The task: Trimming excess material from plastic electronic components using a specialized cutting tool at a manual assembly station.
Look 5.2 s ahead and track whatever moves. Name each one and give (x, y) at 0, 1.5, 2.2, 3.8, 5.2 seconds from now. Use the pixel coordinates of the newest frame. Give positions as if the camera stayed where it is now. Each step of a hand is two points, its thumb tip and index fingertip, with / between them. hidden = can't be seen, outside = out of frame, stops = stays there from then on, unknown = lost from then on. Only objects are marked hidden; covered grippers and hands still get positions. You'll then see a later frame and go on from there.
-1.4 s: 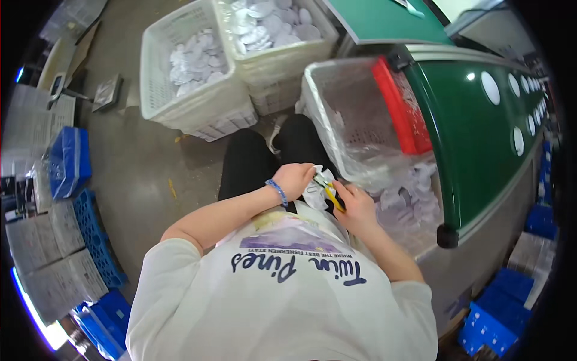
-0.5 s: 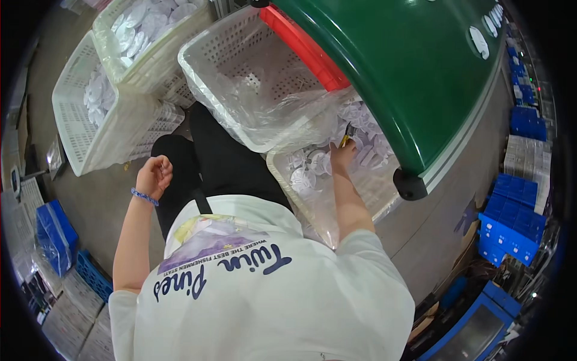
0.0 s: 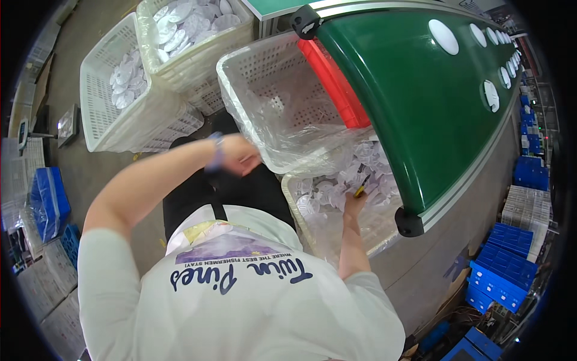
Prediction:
yellow-handled cutting pliers: (361, 189) (292, 172) (296, 172) (309, 191) (243, 174)
white plastic disc: hidden (250, 174) (258, 164) hidden hidden
left hand: (262, 154)/(253, 167) (239, 178)/(244, 161) (238, 171)/(243, 148) (163, 81)/(174, 78) (222, 171)/(225, 150)
right hand: (347, 192)/(360, 191) (275, 187)/(284, 173) (280, 184)/(295, 163) (312, 205)/(319, 179) (253, 183)/(239, 165)

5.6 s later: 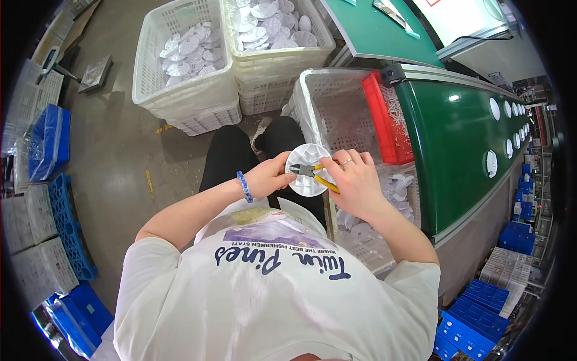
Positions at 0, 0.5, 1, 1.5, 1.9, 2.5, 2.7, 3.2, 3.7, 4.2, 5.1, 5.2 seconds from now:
yellow-handled cutting pliers: (316, 174) (305, 187) (348, 176) (448, 163) (485, 160) (375, 167) (368, 162) (325, 173) (328, 172) (321, 179) (346, 189) (357, 201)
white plastic disc: (309, 170) (298, 189) (300, 79) hidden hidden hidden hidden hidden hidden hidden hidden hidden
white plastic disc: (491, 163) (491, 163) (491, 163) (491, 163) (490, 159) (365, 190) (332, 176) (315, 178) (318, 172) (312, 181) (188, 42) hidden
left hand: (295, 178)/(300, 159) (288, 176)/(289, 173) (278, 93)/(279, 96) (271, 125)/(269, 141) (238, 147)/(243, 156) (348, 181)/(351, 172) (320, 173)/(321, 169) (304, 171)/(306, 163) (303, 166)/(306, 154) (299, 168)/(301, 160) (195, 67)/(201, 67) (209, 80)/(215, 82)
right hand: (336, 185)/(327, 161) (319, 197)/(313, 179) (344, 190)/(348, 168) (446, 175)/(457, 161) (486, 169)/(492, 163) (378, 181)/(372, 159) (365, 181)/(364, 156) (343, 191)/(335, 164) (349, 192)/(341, 161) (336, 194)/(328, 169) (342, 204)/(348, 187) (349, 210)/(357, 198)

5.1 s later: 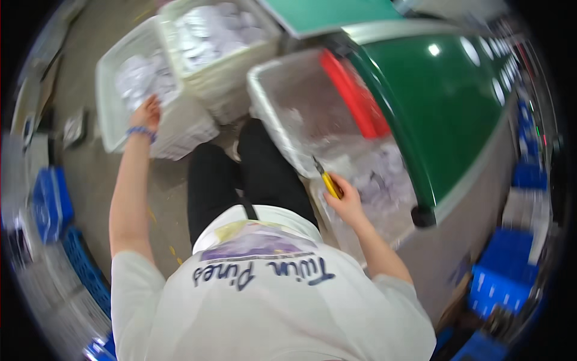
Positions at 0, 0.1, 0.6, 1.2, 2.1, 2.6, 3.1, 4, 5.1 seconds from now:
yellow-handled cutting pliers: (328, 180) (346, 188) (366, 175) (355, 213) (289, 181) (285, 186) (334, 183) (324, 196) (336, 188)
white plastic disc: hidden hidden hidden (350, 192) (283, 180) (275, 191) (201, 118) hidden hidden
left hand: (151, 99)/(157, 97) (167, 108)/(173, 108) (224, 164)/(225, 176) (292, 183)/(300, 188) (272, 186)/(273, 166) (267, 177)/(267, 174) (185, 126)/(189, 124) (211, 165)/(218, 162) (301, 189)/(302, 182)
right hand: (327, 196)/(330, 177) (340, 200)/(346, 185) (354, 181)/(367, 181) (352, 206)/(362, 199) (310, 193)/(297, 169) (302, 198)/(292, 179) (335, 195)/(335, 178) (319, 202)/(330, 195) (325, 203)/(328, 188)

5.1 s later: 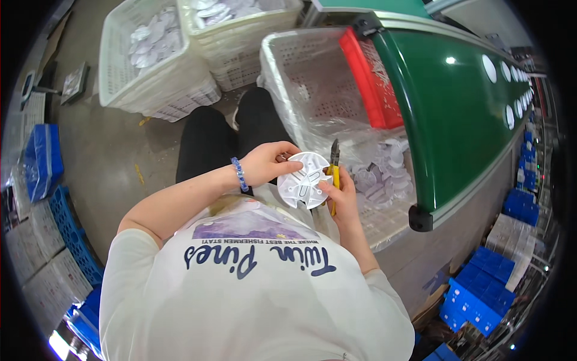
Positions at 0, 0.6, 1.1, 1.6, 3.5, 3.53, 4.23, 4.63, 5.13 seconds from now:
yellow-handled cutting pliers: (334, 170) (295, 164) (286, 166) (331, 167) (379, 159) (374, 167) (321, 193) (335, 199) (356, 182)
white plastic disc: (305, 180) (281, 162) (268, 167) (194, 60) hidden hidden hidden hidden hidden
white plastic disc: hidden hidden hidden hidden hidden hidden hidden (328, 208) (318, 173)
left hand: (299, 165)/(300, 158) (270, 158)/(277, 142) (263, 145)/(266, 140) (177, 71)/(182, 70) (214, 131)/(220, 134) (211, 132)/(217, 135) (243, 151)/(249, 153) (359, 115)/(359, 107) (310, 181)/(316, 158)
right hand: (322, 184)/(326, 169) (310, 183)/(304, 150) (298, 180)/(290, 154) (324, 177)/(332, 157) (383, 143)/(380, 143) (378, 151)/(374, 150) (319, 199)/(318, 194) (334, 207)/(339, 203) (344, 177)/(346, 170)

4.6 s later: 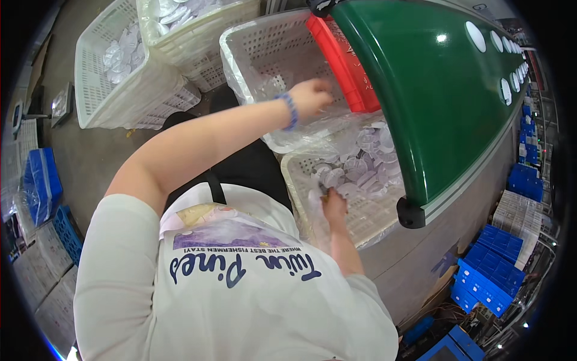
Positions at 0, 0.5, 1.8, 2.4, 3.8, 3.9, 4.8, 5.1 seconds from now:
yellow-handled cutting pliers: (325, 190) (332, 176) (246, 163) (244, 166) (331, 175) (332, 179) (313, 160) (299, 155)
white plastic disc: (317, 200) (287, 170) (238, 161) (231, 166) hidden hidden hidden hidden
white plastic disc: hidden hidden hidden hidden hidden hidden (278, 171) (266, 175)
left hand: (330, 99)/(331, 90) (277, 180)/(284, 153) (227, 164)/(234, 131) (224, 143)/(231, 137) (172, 136)/(179, 132) (174, 136)/(181, 132) (254, 162)/(256, 160) (246, 159)/(253, 152)
right hand: (324, 199)/(329, 194) (316, 171)/(319, 163) (262, 187)/(262, 150) (258, 184)/(253, 158) (336, 177)/(335, 170) (338, 182)/(337, 176) (302, 174)/(301, 162) (291, 172)/(292, 159)

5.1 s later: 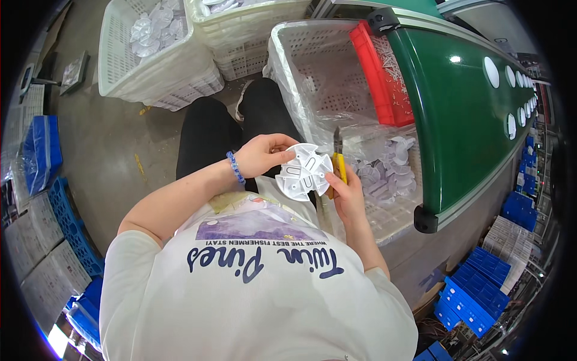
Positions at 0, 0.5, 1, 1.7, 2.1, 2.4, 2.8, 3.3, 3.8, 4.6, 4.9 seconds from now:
yellow-handled cutting pliers: (339, 158) (313, 164) (302, 165) (299, 167) (299, 164) (329, 163) (353, 182) (360, 190) (370, 200) (335, 156) (319, 149)
white plastic disc: (304, 171) (300, 158) (288, 163) (288, 163) (287, 162) (209, 45) (230, 80) hidden hidden hidden hidden
white plastic disc: hidden hidden hidden hidden hidden hidden hidden hidden (362, 178) (301, 149) (294, 175)
left hand: (293, 154)/(297, 148) (286, 155)/(294, 137) (282, 149)/(286, 137) (281, 150)/(284, 141) (278, 144)/(279, 140) (201, 60)/(211, 62) (210, 83)/(216, 83) (226, 112)/(232, 112) (293, 143)/(295, 158) (287, 158)/(290, 150) (292, 156)/(297, 149)
right hand: (331, 172)/(331, 161) (327, 184)/(328, 153) (313, 181)/(312, 157) (310, 181)/(310, 155) (310, 179)/(308, 156) (329, 179)/(331, 156) (343, 186)/(349, 180) (329, 160)/(341, 159) (365, 197)/(376, 192) (320, 164)/(326, 153) (314, 166)/(312, 148)

